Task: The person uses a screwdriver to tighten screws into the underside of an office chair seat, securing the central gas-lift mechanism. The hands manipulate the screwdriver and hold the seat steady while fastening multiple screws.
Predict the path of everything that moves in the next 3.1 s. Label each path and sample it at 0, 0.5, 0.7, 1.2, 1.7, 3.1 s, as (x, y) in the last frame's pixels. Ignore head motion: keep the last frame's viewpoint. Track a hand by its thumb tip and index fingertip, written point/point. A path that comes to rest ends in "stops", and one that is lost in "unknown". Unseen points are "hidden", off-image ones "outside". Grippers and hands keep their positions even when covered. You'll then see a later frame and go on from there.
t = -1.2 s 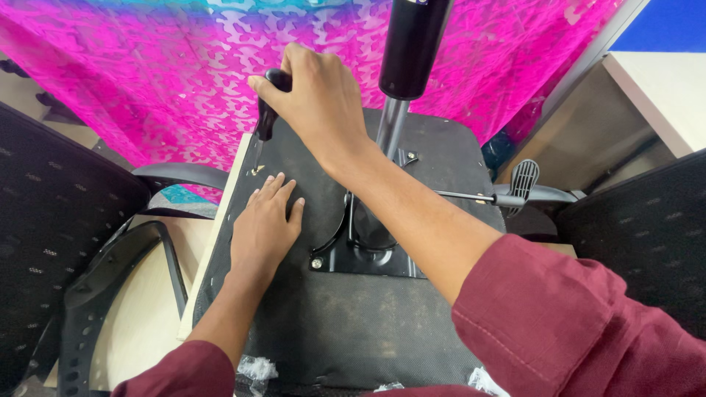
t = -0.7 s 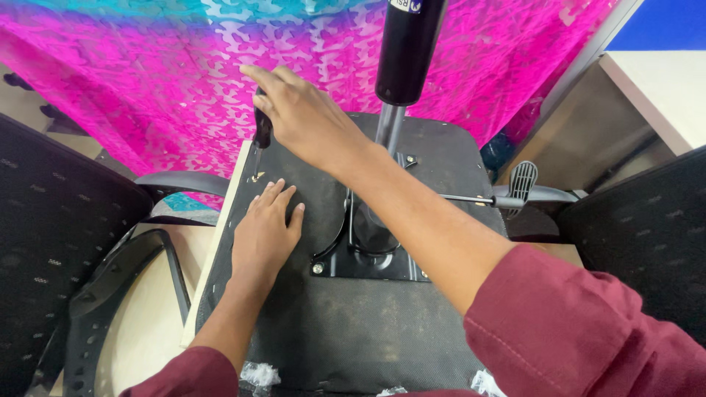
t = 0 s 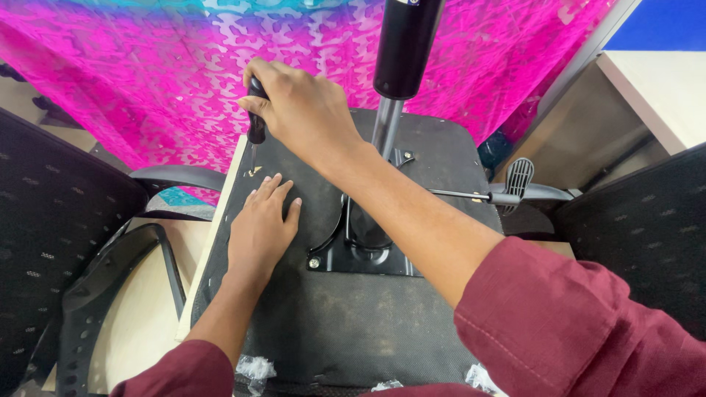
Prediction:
black-handled screwdriver: (256, 126) (266, 133) (306, 148) (389, 263) (389, 298) (385, 289)
left hand: (297, 201)/(287, 181) (291, 194)/(286, 179) (258, 184)/(267, 180) (318, 265)/(325, 262) (344, 302)/(340, 288) (359, 265)/(332, 207)
right hand: (237, 102)/(256, 83) (277, 115)/(287, 101) (354, 121)/(352, 110) (443, 247)/(430, 241) (406, 316)/(403, 288) (408, 253)/(432, 190)

